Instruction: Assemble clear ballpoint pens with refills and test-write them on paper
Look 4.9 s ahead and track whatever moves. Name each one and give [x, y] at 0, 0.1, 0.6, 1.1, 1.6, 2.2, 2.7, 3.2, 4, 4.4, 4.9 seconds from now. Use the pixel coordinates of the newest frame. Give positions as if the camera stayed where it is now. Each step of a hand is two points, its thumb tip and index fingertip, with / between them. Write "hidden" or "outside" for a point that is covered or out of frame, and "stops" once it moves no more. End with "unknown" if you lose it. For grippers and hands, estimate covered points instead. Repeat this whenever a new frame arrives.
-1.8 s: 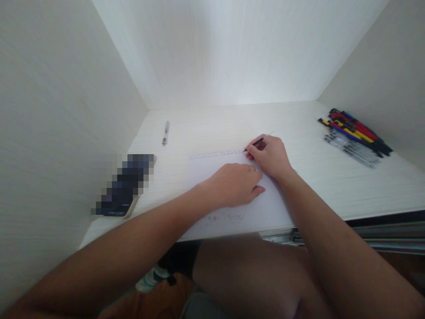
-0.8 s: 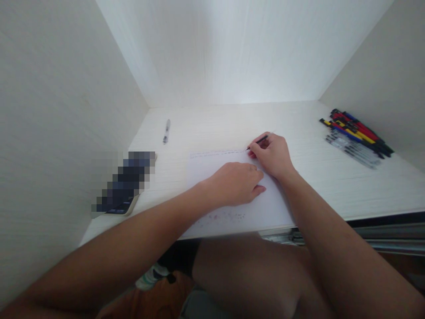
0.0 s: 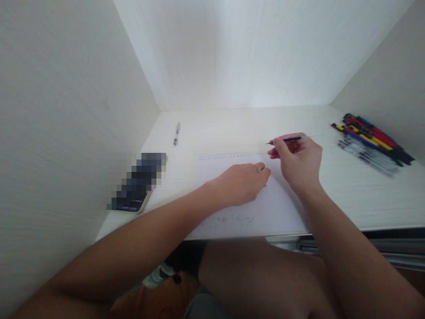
black ink refill: [287, 140] [288, 140] [295, 138] [294, 141] [291, 141] [294, 141] [292, 141] [289, 144] [309, 140] [308, 140] [299, 141]
left hand: [263, 181]/[261, 183] [266, 181]/[263, 182] [277, 167]/[275, 170] [263, 153]/[263, 151] [263, 151]/[263, 151] [261, 149]/[262, 149] [263, 150]/[263, 150] [263, 151]/[262, 150] [258, 178]/[266, 168] [265, 165]/[272, 161] [261, 151]/[266, 151]
right hand: [274, 138]/[275, 141] [274, 138]/[275, 141] [282, 137]/[287, 139] [281, 136]/[284, 140] [279, 136]/[281, 142] [282, 134]/[284, 140] [279, 137]/[280, 142] [274, 145]/[276, 147] [289, 135]/[298, 139] [288, 136]/[296, 139] [280, 140]/[287, 141]

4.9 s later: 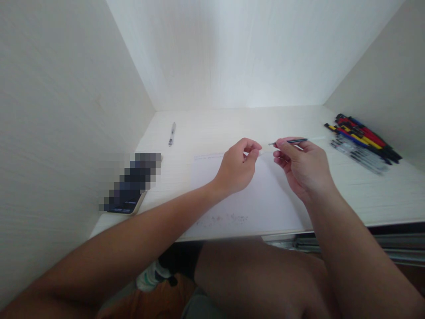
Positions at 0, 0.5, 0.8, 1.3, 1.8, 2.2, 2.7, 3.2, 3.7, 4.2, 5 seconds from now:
black ink refill: [292, 141] [280, 144] [281, 144] [280, 143] [279, 143] [281, 143] [283, 142] [269, 154] [266, 148] [258, 147] [257, 147]
clear pen front barrel: hidden [252, 157] [252, 158] [254, 158] [256, 158] [258, 157] [258, 157] [262, 159] [262, 158] [256, 158] [256, 158]
left hand: [256, 151]/[260, 151] [249, 155]/[253, 152] [250, 156]/[253, 153] [254, 155]/[255, 154] [255, 156]/[256, 156] [262, 156]/[260, 156] [267, 157]/[262, 156] [268, 163]/[268, 156] [267, 163]/[264, 156] [262, 160]/[258, 149] [261, 161]/[256, 149]
right hand: [274, 140]/[281, 141] [265, 146]/[272, 145] [264, 145]/[270, 145] [264, 148]/[272, 142] [262, 149]/[270, 143] [263, 148]/[267, 150] [264, 148]/[267, 151] [264, 148]/[270, 154] [305, 138]/[306, 137] [291, 171]/[292, 169] [295, 177]/[290, 177]

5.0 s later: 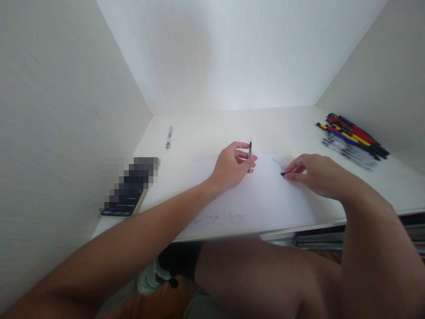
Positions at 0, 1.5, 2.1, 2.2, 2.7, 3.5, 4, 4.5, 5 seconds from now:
black ink refill: [250, 147] [250, 148] [248, 147] [247, 148] [234, 147] [238, 146] [245, 159] stops
clear pen front barrel: [250, 158] [249, 157] [247, 156] [247, 156] [234, 154] [236, 154] hidden hidden hidden
clear pen rear barrel: [280, 166] hidden hidden hidden [268, 149] [259, 150] [261, 165] [261, 163] [260, 161]
black pen clicker: [284, 175] [276, 166] [265, 165] [265, 165] [275, 144] [266, 144] [273, 139] [271, 141] [270, 142]
left hand: [255, 160]/[250, 149] [254, 159]/[253, 153] [253, 159]/[253, 154] [252, 159]/[252, 153] [250, 154]/[246, 154] [257, 148]/[257, 151] [271, 165]/[265, 170] [266, 162]/[263, 166] [265, 162]/[262, 167]
right hand: [288, 175]/[284, 176] [285, 166]/[280, 169] [276, 167]/[268, 170] [274, 167]/[268, 169] [269, 150]/[273, 152] [260, 149]/[262, 154] [267, 143]/[270, 148] [267, 146]/[270, 135] [266, 145]/[268, 139]

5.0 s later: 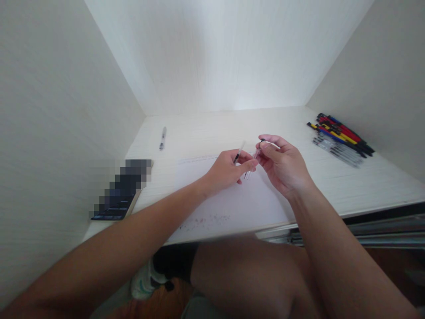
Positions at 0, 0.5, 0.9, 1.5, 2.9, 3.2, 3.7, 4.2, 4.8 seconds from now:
black ink refill: [237, 158] [237, 157] [236, 156] [235, 154] hidden hidden [242, 160] [244, 156] [246, 150]
clear pen rear barrel: [253, 160] [252, 161] [250, 160] [249, 160] [259, 153] [259, 155] [257, 161] [262, 158] [263, 155]
left hand: [258, 162]/[255, 166] [257, 161]/[254, 165] [257, 158]/[255, 163] [258, 155]/[253, 159] [240, 155]/[237, 161] [236, 156]/[234, 159] [240, 163]/[240, 161] [236, 154]/[241, 143] [242, 138]/[236, 145]
right hand: [258, 145]/[261, 138] [255, 145]/[258, 141] [252, 146]/[251, 148] [251, 146]/[250, 153] [258, 153]/[251, 152] [257, 157]/[250, 156] [249, 161]/[243, 161] [253, 159]/[249, 158] [255, 154]/[251, 154]

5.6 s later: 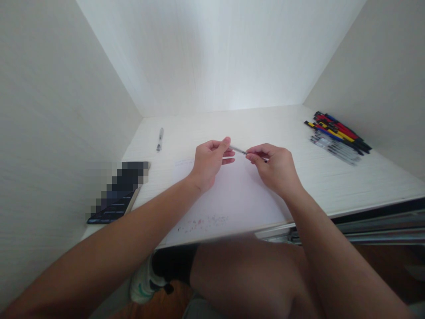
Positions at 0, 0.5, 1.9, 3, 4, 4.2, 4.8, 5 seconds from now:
left hand: [231, 135]/[229, 147] [233, 135]/[230, 146] [237, 134]/[231, 140] [237, 137]/[234, 139] [238, 136]/[230, 144] stops
right hand: [248, 155]/[245, 154] [248, 155]/[245, 156] [245, 154]/[245, 164] [246, 153]/[245, 164] [244, 155]/[243, 166] [244, 155]/[243, 168] [239, 158]/[243, 171] [239, 159]/[242, 170]

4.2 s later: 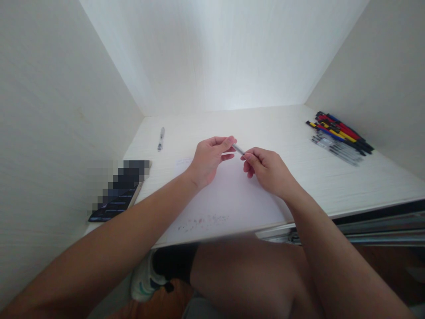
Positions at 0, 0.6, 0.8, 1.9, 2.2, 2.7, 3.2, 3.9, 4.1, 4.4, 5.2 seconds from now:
black ink refill: [240, 151] [238, 150] [238, 150] [243, 154] [253, 150] [262, 142] [260, 144] [273, 157] [263, 170] [266, 166] [267, 180]
clear pen front barrel: [234, 145] [233, 145] [235, 145] [237, 146] [240, 145] [247, 145] [247, 148] [257, 159] [249, 180] [254, 175] [248, 186]
clear pen rear barrel: hidden hidden hidden [257, 175] [269, 154] [287, 136] [287, 137] [298, 151] [282, 159] [283, 154] [290, 174]
black pen clicker: hidden hidden hidden hidden hidden [305, 132] [310, 139] [316, 149] [295, 152] [294, 146] [309, 170]
left hand: [239, 136]/[234, 143] [237, 133]/[231, 142] [238, 133]/[232, 142] [241, 136]/[233, 144] [240, 136]/[234, 145] [246, 142]/[236, 146] [247, 145]/[238, 148] [244, 144]/[241, 156] [243, 144]/[242, 157] [242, 151]/[241, 160] [243, 180]/[242, 177]
right hand: [245, 155]/[245, 167] [240, 158]/[244, 170] [240, 159]/[243, 170] [241, 160]/[241, 170] [259, 148]/[256, 150] [317, 112]/[265, 134] [309, 114]/[263, 135] [257, 151]/[251, 159] [243, 175]/[245, 182] [244, 171]/[248, 178] [239, 178]/[242, 188]

